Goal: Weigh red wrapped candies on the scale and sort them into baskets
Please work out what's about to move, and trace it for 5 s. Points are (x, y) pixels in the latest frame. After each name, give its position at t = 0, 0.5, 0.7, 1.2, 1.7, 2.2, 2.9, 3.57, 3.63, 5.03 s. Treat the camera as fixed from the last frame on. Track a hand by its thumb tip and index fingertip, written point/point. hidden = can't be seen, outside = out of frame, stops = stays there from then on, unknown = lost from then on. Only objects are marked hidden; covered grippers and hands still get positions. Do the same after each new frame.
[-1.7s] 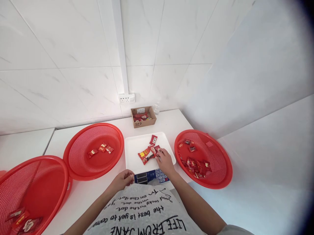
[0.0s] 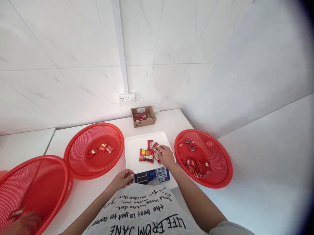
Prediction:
red plastic mesh basket: (94, 151) (94, 151) (94, 151) (94, 151) (94, 151) (94, 151) (94, 151) (94, 151) (94, 151) (94, 167)
red plastic mesh basket: (31, 196) (31, 196) (31, 196) (31, 196) (31, 196) (31, 196) (31, 196) (31, 196) (31, 196) (22, 188)
left hand: (136, 176)/(134, 176) (136, 176)/(134, 177) (136, 177)/(134, 177) (137, 177)/(135, 178) (133, 171)/(135, 168) (144, 169)/(146, 159) (146, 174)/(150, 160) (144, 167)/(143, 156) (141, 165)/(137, 154) (67, 167)/(64, 166)
right hand: (160, 152)/(156, 148) (159, 156)/(156, 154) (157, 155)/(155, 151) (149, 160)/(149, 157) (153, 162)/(152, 154) (150, 166)/(149, 157) (151, 169)/(149, 159) (162, 163)/(158, 157) (167, 161)/(163, 156) (179, 162)/(180, 156)

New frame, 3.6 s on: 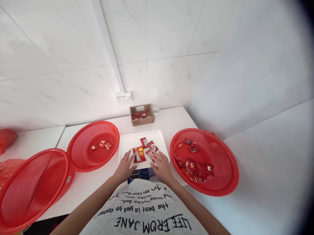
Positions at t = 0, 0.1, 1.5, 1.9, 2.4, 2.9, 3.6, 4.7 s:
red and yellow candy packet: (139, 154) (139, 155) (139, 155) (139, 155) (139, 155) (139, 155) (132, 154) (94, 155)
long red candy with white stripe: (151, 155) (152, 155) (152, 155) (152, 155) (151, 154) (151, 154) (152, 155) (111, 150)
red plastic mesh basket: (93, 146) (93, 146) (89, 161) (50, 193) (27, 181) stops
red plastic mesh basket: (33, 189) (33, 189) (33, 173) (69, 141) (94, 151) (91, 152) stops
left hand: (135, 165)/(135, 154) (131, 162)/(130, 152) (69, 159)/(66, 158) (62, 165)/(72, 158) (64, 159)/(75, 152) (131, 156)/(133, 149) (131, 156)/(131, 149) (108, 153)/(109, 151)
right hand: (152, 162)/(150, 156) (157, 161)/(155, 155) (173, 162)/(176, 157) (173, 161)/(176, 156) (151, 156)/(152, 147) (150, 156)/(149, 149) (152, 159)/(151, 154) (152, 149)/(151, 144)

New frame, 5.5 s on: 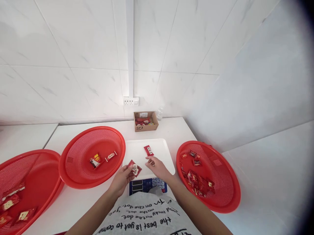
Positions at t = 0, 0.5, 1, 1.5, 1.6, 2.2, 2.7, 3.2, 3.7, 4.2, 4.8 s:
small red candy with white label: (149, 151) (148, 153) (141, 170) (140, 181) (140, 182) (128, 162) (87, 146) (111, 146) stops
red candy with white swirl pattern: (134, 168) (98, 148) stops
left hand: (133, 164)/(134, 166) (125, 162)/(126, 161) (139, 168)/(139, 171) (140, 171)/(136, 180) (140, 172)/(137, 181) (129, 161)/(131, 166) (101, 142)/(105, 141) (162, 172)/(159, 172) (164, 170)/(160, 171) (170, 170)/(166, 171) (167, 173)/(163, 174)
right hand: (146, 164)/(145, 159) (148, 160)/(145, 158) (142, 175)/(143, 171) (143, 178)/(145, 187) (144, 179)/(145, 187) (158, 180)/(155, 183) (197, 170)/(191, 170) (188, 180)/(186, 172) (196, 166)/(195, 162) (181, 172)/(179, 160) (201, 156)/(203, 154)

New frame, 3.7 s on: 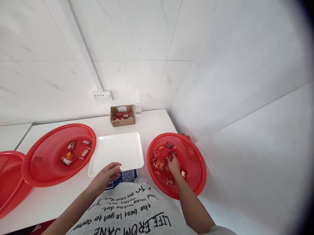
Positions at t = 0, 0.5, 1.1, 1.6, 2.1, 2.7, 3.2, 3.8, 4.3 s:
red candy packet with black and white logo: hidden hidden (173, 149) (117, 165) (106, 168) (110, 160) (105, 157) stops
red candy with gold label: hidden hidden hidden (121, 168) (111, 178) (116, 175) (110, 169) (109, 169) (107, 171)
left hand: (121, 165)/(121, 165) (128, 165)/(128, 165) (124, 167)/(124, 168) (113, 166)/(121, 164) (98, 166)/(103, 167) (100, 155)/(105, 160) (105, 174)/(109, 174) stops
right hand: (169, 158)/(169, 154) (153, 165)/(154, 153) (170, 148)/(174, 145) (118, 163)/(122, 152) (105, 166)/(108, 170) (112, 161)/(116, 165) (104, 172)/(111, 160) (105, 170)/(109, 172) (106, 168)/(108, 173)

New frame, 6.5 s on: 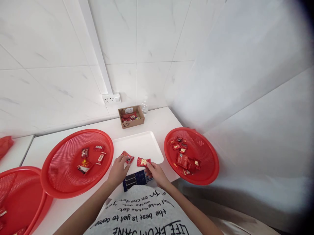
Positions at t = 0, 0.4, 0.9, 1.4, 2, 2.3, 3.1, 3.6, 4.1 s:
red candy packet with black and white logo: (128, 157) (131, 155) (134, 156) stops
red candy with gold label: (143, 162) (143, 161) (138, 168) (136, 169) (136, 166) (138, 165) (137, 163) (145, 158) (145, 158)
dark red candy with silver label: hidden hidden hidden hidden hidden hidden (183, 148) (172, 144) (138, 149)
left hand: (130, 163)/(131, 159) (135, 161)/(137, 158) (138, 164)/(137, 167) (135, 165)/(134, 168) (135, 163)/(133, 167) (137, 162)/(136, 165) (136, 161)/(136, 164) (139, 163)/(137, 160) (136, 170)/(135, 169)
right hand: (146, 161)/(146, 168) (145, 162)/(145, 167) (163, 154)/(160, 156) (179, 158)/(179, 160) (180, 151)/(179, 146) (181, 152)/(180, 147) (181, 148)/(180, 147) (170, 144)/(171, 141) (142, 156)/(139, 149)

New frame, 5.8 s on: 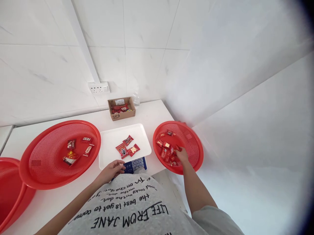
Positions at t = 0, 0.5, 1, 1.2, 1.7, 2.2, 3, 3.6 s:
red candy with gold label: (133, 149) (133, 149) (133, 149) (133, 149) (133, 149) (132, 151) (131, 154) (126, 152)
small red and gold candy: hidden hidden (177, 150) (156, 143) (125, 146) (126, 148) (130, 145) (128, 145)
left hand: (126, 165)/(124, 164) (125, 165)/(123, 164) (122, 163)/(122, 163) (122, 164)/(122, 163) (120, 165)/(120, 164) (120, 165)/(120, 164) (127, 162)/(131, 154) (124, 153)/(125, 147)

